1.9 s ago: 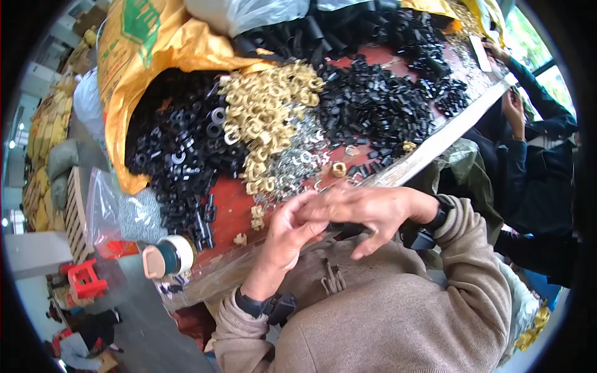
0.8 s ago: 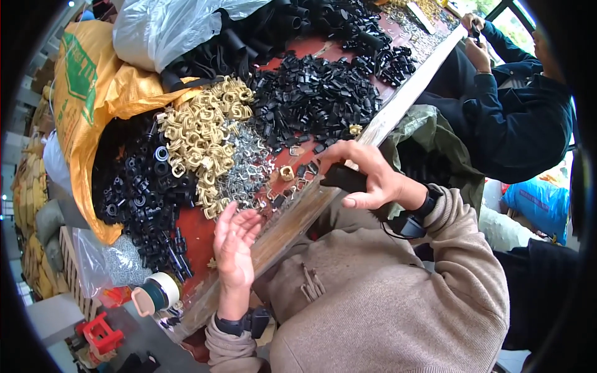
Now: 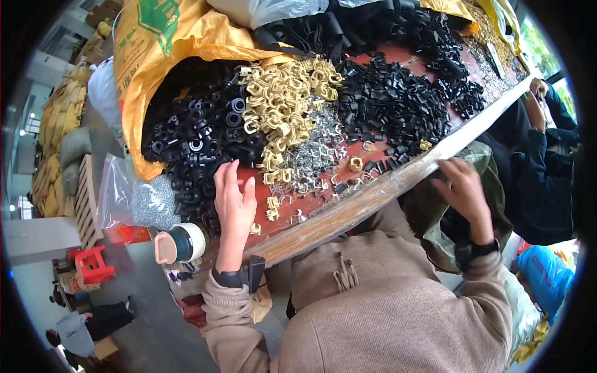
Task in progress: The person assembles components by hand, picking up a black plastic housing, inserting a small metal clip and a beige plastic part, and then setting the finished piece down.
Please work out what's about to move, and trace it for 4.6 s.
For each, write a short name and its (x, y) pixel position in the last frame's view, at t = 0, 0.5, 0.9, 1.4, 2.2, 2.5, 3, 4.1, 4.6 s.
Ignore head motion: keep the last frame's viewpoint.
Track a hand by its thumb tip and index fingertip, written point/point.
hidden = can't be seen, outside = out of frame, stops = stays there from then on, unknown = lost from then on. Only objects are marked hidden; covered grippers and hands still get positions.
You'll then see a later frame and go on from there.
black plastic housing: hidden (250, 162) (250, 198) (268, 207) (270, 201) (269, 198) (271, 202) (310, 214) (318, 221)
small metal clip: hidden hidden hidden hidden (290, 181) (290, 184) (290, 188) (313, 208) hidden
left hand: (249, 180)/(235, 161) (250, 170)/(245, 160) (231, 193)/(239, 187) (279, 212)/(272, 195) (288, 196)/(285, 197) (284, 189)/(283, 190) (286, 195)/(284, 195) (295, 212)/(309, 202) (310, 224)/(322, 211)
right hand: (440, 184)/(440, 164) (347, 183)/(341, 178) (333, 193)/(330, 188) (310, 187)/(310, 177) (295, 194)/(296, 190) (297, 204)/(299, 198) (297, 197)/(296, 194) (322, 219)/(323, 213) (331, 229)/(325, 224)

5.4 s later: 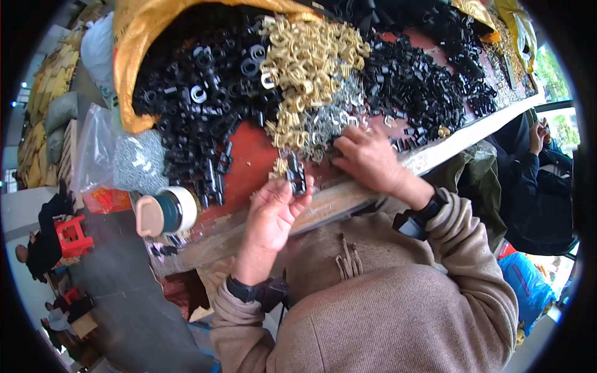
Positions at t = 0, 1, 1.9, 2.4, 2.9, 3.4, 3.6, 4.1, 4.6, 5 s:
black plastic housing: (297, 175) (290, 167) (300, 169) (300, 173) (319, 156) (326, 151) (315, 153) (319, 156) (332, 166) (338, 172)
small metal clip: hidden hidden hidden hidden (339, 154) (337, 157) (339, 155) (333, 165) (338, 176) (341, 181)
left hand: (286, 187)/(295, 178) (282, 175)/(290, 165) (290, 178)/(297, 172) (293, 183)/(297, 176) (308, 166)/(317, 158) (319, 160)/(328, 151) (309, 162)/(316, 152) (310, 165)/(320, 157) (320, 176)/(330, 165) (328, 183)/(338, 169)
right hand: (343, 157)/(344, 148) (322, 158)/(323, 150) (340, 160)/(336, 153) (337, 157)/(339, 153) (349, 145)/(347, 156) (343, 147)/(338, 145) (345, 142)/(340, 136) (342, 158)/(340, 161) (349, 174)/(355, 170) (351, 184)/(355, 177)

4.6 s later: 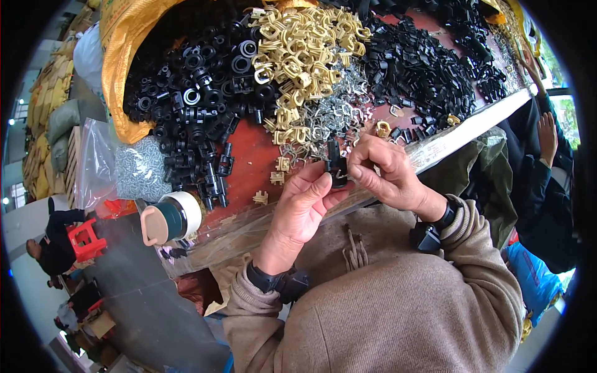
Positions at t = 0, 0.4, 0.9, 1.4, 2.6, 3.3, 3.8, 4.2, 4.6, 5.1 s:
black plastic housing: (335, 163) (341, 169) (349, 177) (312, 167) (343, 165) (355, 181) (354, 185) (349, 181) (338, 170) (343, 169)
beige plastic insert: (382, 129) (382, 129) (382, 129) hidden (375, 172) (364, 184) (358, 193) (354, 190) (339, 177) (346, 176)
left hand: (322, 175)/(332, 161) (331, 181)/(342, 165) (344, 190)/(351, 175) (307, 180)/(320, 170) (334, 176)/(341, 159) (344, 192)/(353, 177) (341, 191)/(351, 182) (339, 185)/(348, 178) (331, 181)/(338, 173) (339, 179)/(342, 166)
right hand: (353, 172)/(359, 168) (355, 182)/(359, 174) (363, 192)/(365, 189) (371, 149)/(378, 140) (378, 170)/(381, 168) (367, 174)/(374, 176) (357, 186)/(367, 186) (352, 176)/(364, 174) (400, 148)/(397, 140) (383, 157)/(376, 149)

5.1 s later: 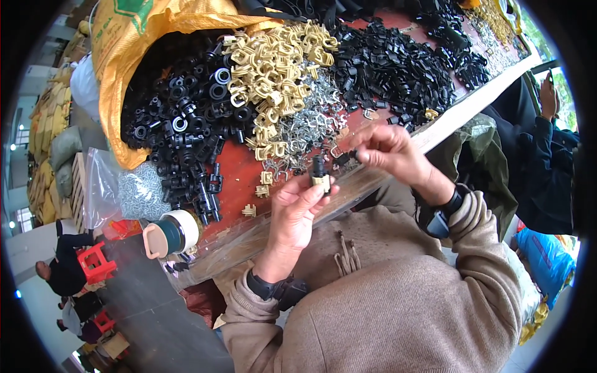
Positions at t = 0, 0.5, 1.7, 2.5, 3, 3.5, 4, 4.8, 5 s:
black plastic housing: (320, 176) (337, 180) (324, 161) (331, 183) (326, 187) (334, 195) hidden hidden hidden
beige plastic insert: (321, 183) hidden (320, 170) (326, 189) (318, 190) (329, 195) hidden hidden hidden
small black plastic cover: (355, 154) (338, 184) hidden hidden hidden hidden hidden hidden hidden
black cylindrical sleeve: hidden hidden (339, 14) (400, 93) (359, 168) (353, 192) (356, 205) hidden hidden
left hand: (316, 186)/(319, 173) (327, 195)/(335, 180) (317, 171)/(323, 154) (318, 191)/(323, 176) (320, 196)/(325, 182) (331, 197)/(333, 184) (338, 201)/(334, 179) (259, 202)/(241, 183) (260, 206)/(248, 186)
right hand: (358, 160)/(350, 153) (340, 199)/(338, 175) (353, 16)/(351, 4) (411, 76)/(384, 81) (350, 163)/(341, 160) (345, 172)/(336, 173) (373, 234)/(328, 198) (478, 158)/(485, 146) (422, 148)/(419, 141)

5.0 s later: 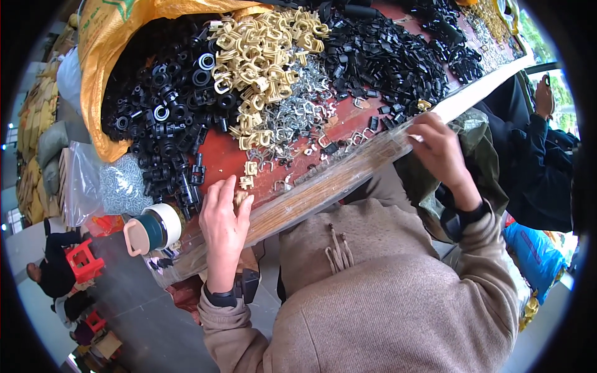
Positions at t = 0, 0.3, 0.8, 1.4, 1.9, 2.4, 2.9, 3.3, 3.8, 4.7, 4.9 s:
black plastic housing: (197, 171) (197, 171) (197, 171) (197, 171) (197, 171) (217, 166) (316, 184) (312, 174) (322, 184) (300, 162) (297, 162)
small metal clip: hidden hidden (323, 191) (309, 201) (309, 181) (321, 143) (328, 178) (328, 172) hidden hidden hidden
left hand: (244, 197)/(232, 177) (243, 204)/(233, 186) (314, 201)/(308, 186) (309, 203)/(301, 201) (271, 175)/(263, 175) (242, 161)/(231, 156) (301, 182)/(316, 163) (298, 181)/(309, 165) (317, 197)/(324, 182) (294, 178)/(297, 167) (293, 179)/(296, 168)
right hand: (415, 139)/(412, 131) (366, 137)/(365, 136) (331, 192)/(328, 191) (314, 195)/(309, 199) (312, 183)/(311, 184) (327, 161)/(328, 166) (335, 184)/(336, 178) (338, 175)/(336, 170) (337, 194)/(336, 191) (342, 124)/(344, 114) (337, 121)/(343, 114)

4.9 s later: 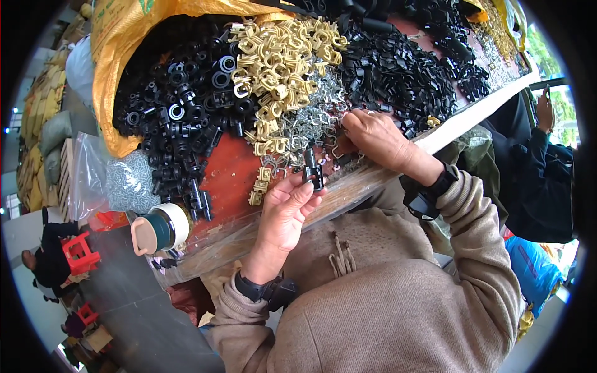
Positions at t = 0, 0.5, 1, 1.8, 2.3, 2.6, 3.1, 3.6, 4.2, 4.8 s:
black plastic housing: (312, 172) (322, 173) (317, 165) (312, 175) (323, 182) (325, 182) (332, 183) (342, 187) (337, 189) (328, 179)
small metal clip: (341, 119) (340, 169) (329, 157) (330, 180) (338, 186) (337, 187) hidden hidden hidden hidden
beige plastic insert: (433, 121) (433, 121) (433, 121) (433, 121) (433, 121) (433, 121) (433, 121) (433, 121) (412, 124) (386, 129)
left hand: (307, 188)/(310, 177) (311, 186)/(323, 174) (310, 182)/(314, 165) (306, 198)/(312, 174) (311, 198)/(324, 177) (315, 197)/(326, 179) (325, 198)/(334, 183) (333, 200)/(338, 183) (325, 200)/(334, 187) (319, 191)/(327, 177)
right hand: (351, 134)/(357, 127) (346, 166)/(346, 186) (335, 155)/(332, 176) (336, 168)/(337, 177) (343, 181)/(344, 185) (347, 185)/(353, 181) (347, 198)/(351, 191) (352, 206)/(355, 203) (426, 124)/(432, 114) (387, 127)/(390, 131)

